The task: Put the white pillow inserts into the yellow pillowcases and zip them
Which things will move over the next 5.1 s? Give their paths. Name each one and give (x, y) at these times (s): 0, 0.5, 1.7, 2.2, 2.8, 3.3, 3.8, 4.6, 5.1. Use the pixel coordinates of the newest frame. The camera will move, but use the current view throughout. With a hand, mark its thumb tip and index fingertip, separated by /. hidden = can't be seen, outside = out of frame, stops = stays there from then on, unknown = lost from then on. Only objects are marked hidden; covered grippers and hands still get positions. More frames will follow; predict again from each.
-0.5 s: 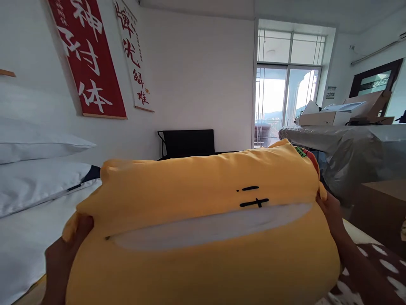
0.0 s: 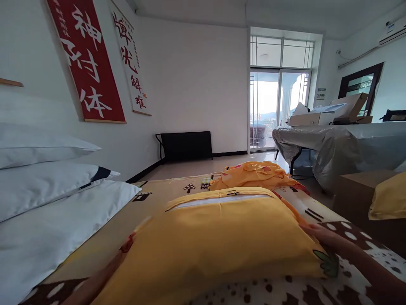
yellow pillowcase with white insert: (219, 241) (219, 245) (221, 265) (221, 253) (220, 236) (210, 219) (215, 217) (214, 229) (217, 222)
right hand: (293, 222)/(293, 230) (302, 224)/(303, 224) (261, 196)/(272, 199) (265, 188)/(274, 191) (248, 202)/(252, 202) (255, 191)/(255, 193) (255, 197)/(256, 201) (267, 191)/(260, 188) (266, 192)/(257, 185)

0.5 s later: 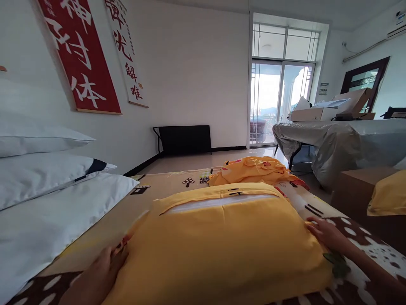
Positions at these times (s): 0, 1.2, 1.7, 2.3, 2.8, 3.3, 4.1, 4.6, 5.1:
yellow pillowcase with white insert: (219, 241) (222, 263) (222, 251) (221, 233) (210, 216) (216, 214) (213, 225) (217, 218) (223, 213)
left hand: (128, 243)/(125, 241) (177, 216)/(153, 232) (161, 196)/(164, 194) (173, 216)/(180, 211) (270, 222)/(268, 214) (261, 219)/(265, 220) (259, 209)/(259, 209) (266, 201)/(266, 191) (265, 189)/(266, 184)
right hand: (304, 220)/(304, 221) (264, 193)/(274, 195) (268, 184)/(277, 187) (250, 198)/(253, 198) (257, 187)/(257, 189) (257, 194)/(258, 197) (268, 187)/(261, 184) (267, 188)/(258, 181) (268, 184)/(263, 180)

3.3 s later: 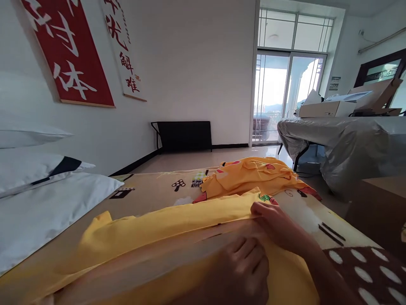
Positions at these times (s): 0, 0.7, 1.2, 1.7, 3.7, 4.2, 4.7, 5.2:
yellow pillowcase with white insert: (190, 254) (190, 265) (197, 252) (207, 245) (207, 253) (204, 255) stops
left hand: (262, 270)/(267, 269) (259, 240)/(259, 238) (270, 227)/(270, 210) (268, 210)/(270, 200) (273, 228)/(273, 229) unknown
right hand: (257, 219)/(258, 225) (273, 206)/(263, 200) (272, 208)/(260, 195) (273, 201)/(266, 195) (276, 199)/(269, 192) stops

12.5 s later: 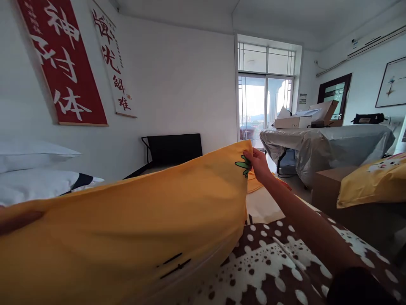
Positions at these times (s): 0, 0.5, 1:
yellow pillowcase with white insert: (140, 233) (162, 218) (175, 215)
right hand: (245, 151)/(246, 155) (235, 158)/(235, 157) (245, 163)/(240, 161)

